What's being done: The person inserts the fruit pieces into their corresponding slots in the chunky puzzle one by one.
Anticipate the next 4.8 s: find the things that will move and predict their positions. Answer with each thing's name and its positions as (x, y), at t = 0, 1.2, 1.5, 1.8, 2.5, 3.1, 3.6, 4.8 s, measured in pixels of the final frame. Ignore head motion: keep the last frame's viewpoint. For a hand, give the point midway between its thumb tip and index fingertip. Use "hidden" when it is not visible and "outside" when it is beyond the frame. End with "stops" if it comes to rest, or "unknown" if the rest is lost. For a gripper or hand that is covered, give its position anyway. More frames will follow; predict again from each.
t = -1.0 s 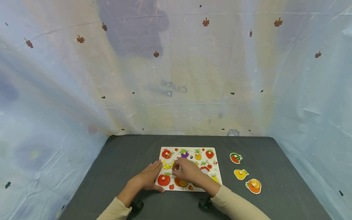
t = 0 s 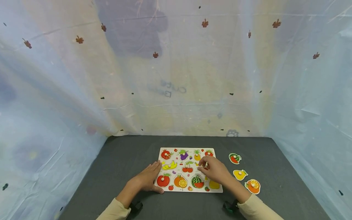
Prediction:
orange fruit puzzle piece: (252, 186) (252, 186) (252, 186) (252, 186) (253, 187) (253, 188) (252, 187) (226, 178)
right hand: (196, 170) (237, 175) (245, 178) (248, 180) (249, 185) (251, 186) (250, 186) (224, 179)

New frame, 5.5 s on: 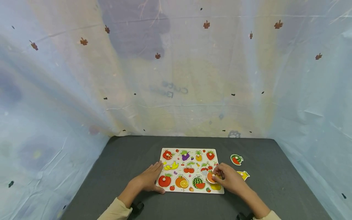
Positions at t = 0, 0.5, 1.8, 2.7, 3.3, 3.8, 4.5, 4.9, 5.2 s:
orange fruit puzzle piece: (213, 177) (204, 176) (186, 179) (182, 182) stops
right hand: (212, 178) (202, 177) (184, 179) (180, 183) (180, 184) (181, 184) (190, 178) (199, 173) (205, 170)

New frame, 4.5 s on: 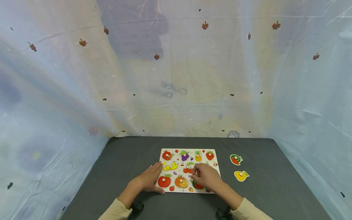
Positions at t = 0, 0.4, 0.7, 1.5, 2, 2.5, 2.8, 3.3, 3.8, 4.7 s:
watermelon puzzle piece: (236, 159) (236, 159) (236, 159) (236, 159) (236, 159) (236, 159) (236, 160) (236, 160) (236, 159) (229, 160)
right hand: (190, 178) (198, 174) (204, 170) (219, 163) (230, 159) (235, 158) (236, 159) (236, 160) (236, 160) (228, 160)

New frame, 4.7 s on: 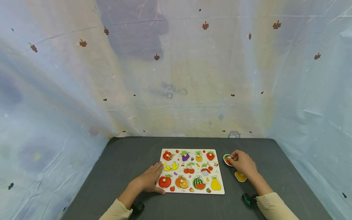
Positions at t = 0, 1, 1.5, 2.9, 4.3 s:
watermelon puzzle piece: (229, 160) (220, 164) (215, 168) (202, 179) (199, 183)
right hand: (229, 160) (219, 165) (214, 169) (199, 179) (196, 184)

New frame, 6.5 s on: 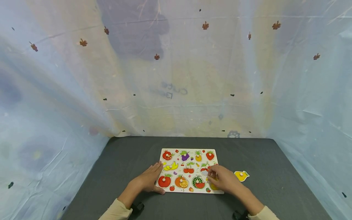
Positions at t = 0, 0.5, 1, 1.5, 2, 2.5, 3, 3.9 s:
yellow pear puzzle piece: (241, 176) (241, 176) (241, 176) (241, 176) (241, 176) (241, 176) (241, 176) (230, 174)
right hand: (207, 180) (215, 177) (222, 175) (228, 173) (236, 172) (239, 174) (239, 175) (228, 175)

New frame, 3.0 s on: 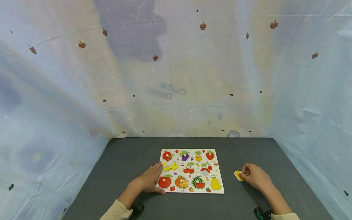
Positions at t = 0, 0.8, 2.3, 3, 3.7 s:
yellow pear puzzle piece: (241, 175) (230, 174) (215, 182) stops
right hand: (239, 175) (228, 174) (213, 184) stops

